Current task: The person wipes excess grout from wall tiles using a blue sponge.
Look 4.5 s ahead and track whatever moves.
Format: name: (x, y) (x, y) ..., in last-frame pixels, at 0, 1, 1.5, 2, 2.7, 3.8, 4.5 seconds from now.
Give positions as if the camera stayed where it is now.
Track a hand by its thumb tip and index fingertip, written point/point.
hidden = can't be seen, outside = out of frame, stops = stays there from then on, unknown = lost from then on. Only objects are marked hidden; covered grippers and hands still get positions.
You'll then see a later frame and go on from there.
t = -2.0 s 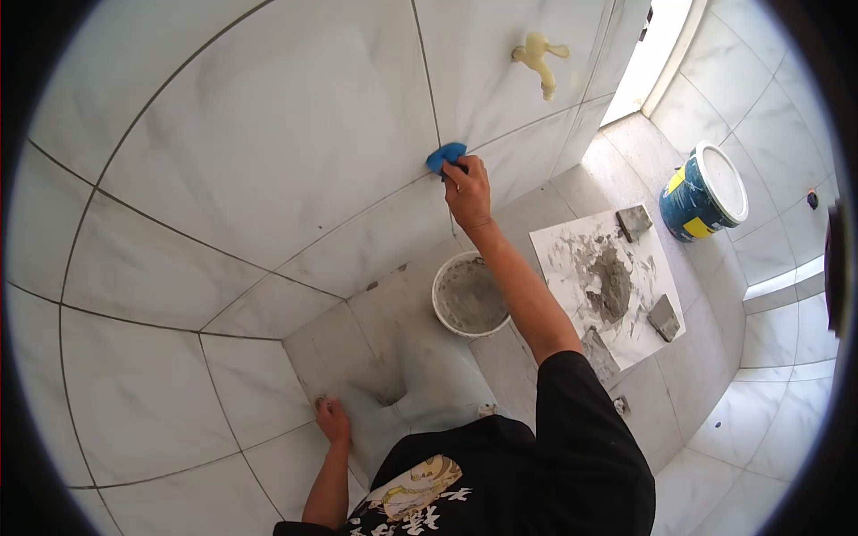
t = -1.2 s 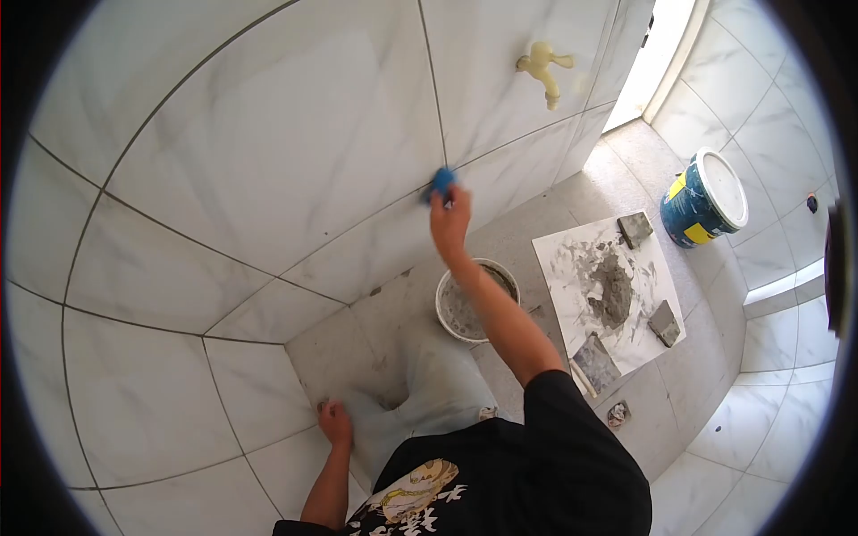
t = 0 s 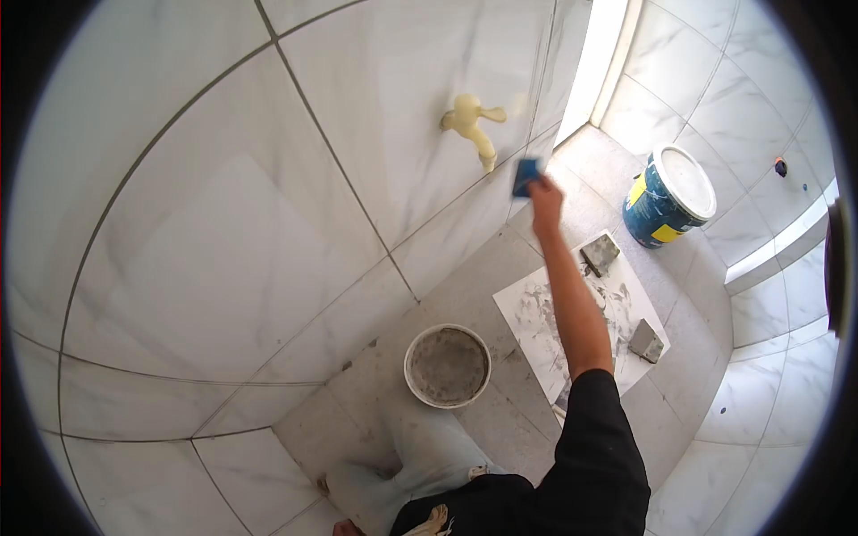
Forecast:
blue sponge: (527, 177) (455, 200) (475, 187) (409, 259) (431, 362) (431, 338) (356, 327)
left hand: (347, 523)/(354, 525) outside outside (337, 531)/(343, 529) (353, 535)/(355, 534) (350, 519)/(355, 518) (354, 499)/(338, 492)
right hand: (524, 181)/(527, 171) (450, 211)/(458, 208) (489, 194)/(482, 189) (427, 260)/(429, 251) (432, 368)/(438, 358) (433, 345)/(435, 326) (357, 329)/(364, 316)

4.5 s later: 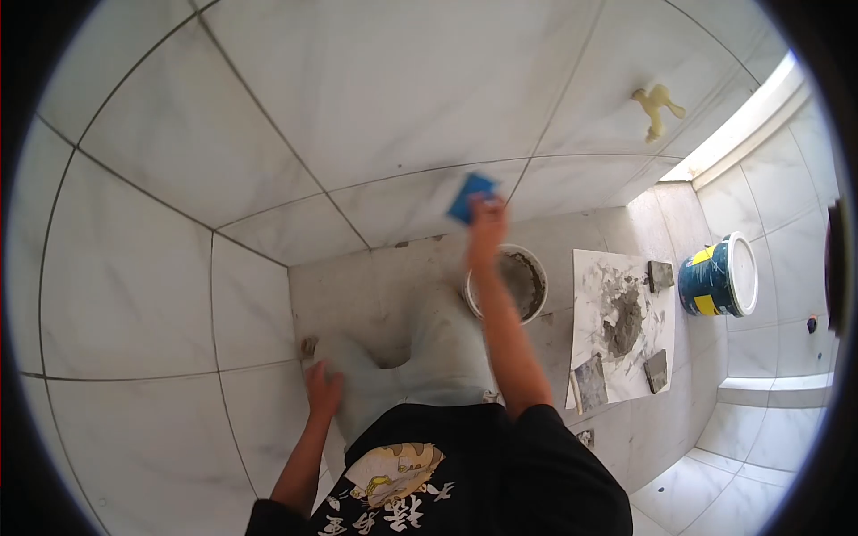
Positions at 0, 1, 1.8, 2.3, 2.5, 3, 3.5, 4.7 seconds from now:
blue sponge: (472, 197) (396, 174) (273, 282) (391, 245) (337, 266) (357, 266) (323, 224) (339, 236)
left hand: (341, 371)/(327, 358) (351, 354)/(319, 338) (347, 356)/(318, 340) (341, 347)/(316, 335) stops
right hand: (475, 198)/(483, 193) (397, 186)/(400, 185) (285, 279)/(283, 264) (387, 250)/(396, 247) (350, 265)/(356, 260) (357, 263)/(356, 263) (330, 228)/(333, 222) (334, 243)/(333, 232)

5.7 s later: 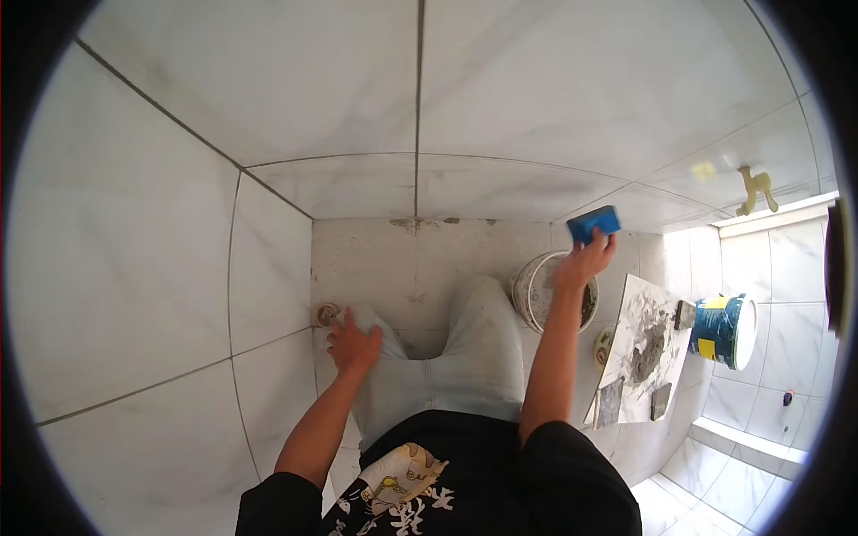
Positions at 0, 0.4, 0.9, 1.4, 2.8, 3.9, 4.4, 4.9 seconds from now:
blue sponge: (593, 225) (396, 197) (434, 222) (424, 171) (406, 210) (408, 227) (411, 247) (405, 205)
right hand: (589, 226)/(600, 221) (409, 209)/(414, 191) (445, 221)/(448, 206) (430, 185)/(434, 180) (423, 217)/(415, 210) (405, 234)/(409, 216) (421, 237)/(421, 233) (418, 204)/(410, 198)

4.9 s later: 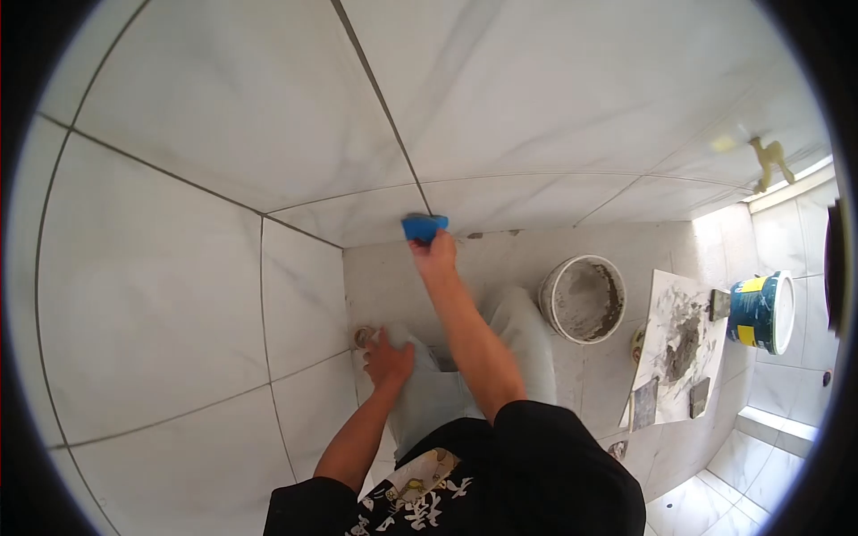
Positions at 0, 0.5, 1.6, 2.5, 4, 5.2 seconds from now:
blue sponge: (424, 228) (430, 299) (657, 277) (674, 223) (600, 231) (591, 215)
left hand: (410, 345)/(380, 328) (409, 351)/(381, 336) (450, 331)/(438, 310) (553, 308)/(550, 303) (556, 310)/(553, 306) (560, 307)/(555, 294)
right hand: (437, 226)/(428, 221) (438, 289)/(429, 287) (654, 287)/(666, 265) (670, 230)/(682, 214) (600, 233)/(602, 235) (604, 211)/(598, 203)

